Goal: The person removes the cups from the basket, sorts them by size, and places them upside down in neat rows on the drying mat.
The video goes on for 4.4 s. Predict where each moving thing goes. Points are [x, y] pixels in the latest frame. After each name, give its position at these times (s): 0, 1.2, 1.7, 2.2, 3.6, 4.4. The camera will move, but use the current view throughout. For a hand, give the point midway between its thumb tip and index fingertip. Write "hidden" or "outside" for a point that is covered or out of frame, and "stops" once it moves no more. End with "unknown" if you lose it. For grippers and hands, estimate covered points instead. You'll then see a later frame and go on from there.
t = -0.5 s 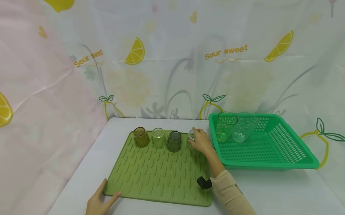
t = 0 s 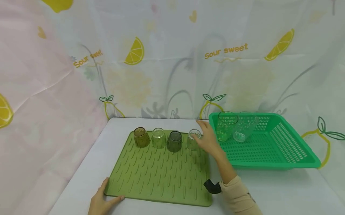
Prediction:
tall clear glass: [244, 127] [244, 127] [249, 130] [258, 137] [217, 152] [199, 160]
left hand: [111, 189] [113, 189] [112, 189] [111, 187] [146, 162] [179, 154]
right hand: [192, 127] [247, 119] [251, 121] [260, 128] [216, 146] [197, 154]

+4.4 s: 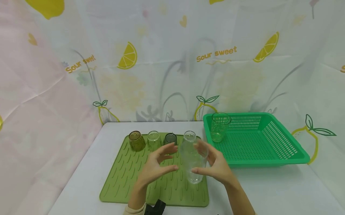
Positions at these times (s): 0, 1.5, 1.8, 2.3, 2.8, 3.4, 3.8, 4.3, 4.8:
tall clear glass: [194, 160] [186, 160] [189, 157] [191, 161] [193, 158] [175, 149] [158, 148] [141, 152] [133, 157]
left hand: [174, 155] [175, 155] [169, 156] [169, 159] [159, 169] [109, 192] [107, 198] [107, 196] unknown
right hand: [192, 155] [197, 158] [205, 154] [202, 155] [204, 153] [185, 143] [166, 140] [143, 145] [127, 149]

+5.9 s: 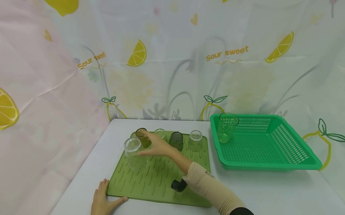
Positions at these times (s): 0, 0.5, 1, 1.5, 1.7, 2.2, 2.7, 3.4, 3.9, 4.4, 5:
tall green glass: [226, 128] [226, 128] [226, 128] [226, 128] [227, 127] [229, 127] [236, 130] [231, 147] [219, 157] [205, 162] [199, 160]
right hand: [137, 142] [174, 132] [216, 118] [228, 119] [226, 120] [229, 119] [238, 120] [230, 139] [218, 149] [203, 156] [196, 157]

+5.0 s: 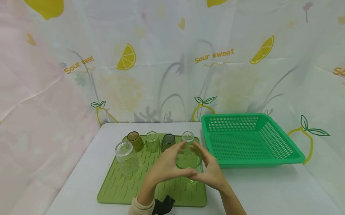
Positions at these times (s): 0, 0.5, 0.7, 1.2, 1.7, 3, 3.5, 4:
tall green glass: [190, 160] [188, 159] [189, 158] [193, 154] [194, 155] [159, 160] [153, 161] [150, 162]
left hand: [188, 155] [187, 156] [182, 153] [171, 150] [170, 153] [110, 195] [112, 194] unknown
right hand: [187, 158] [184, 158] [190, 158] [209, 147] [205, 151] [157, 151] [147, 152] [141, 153]

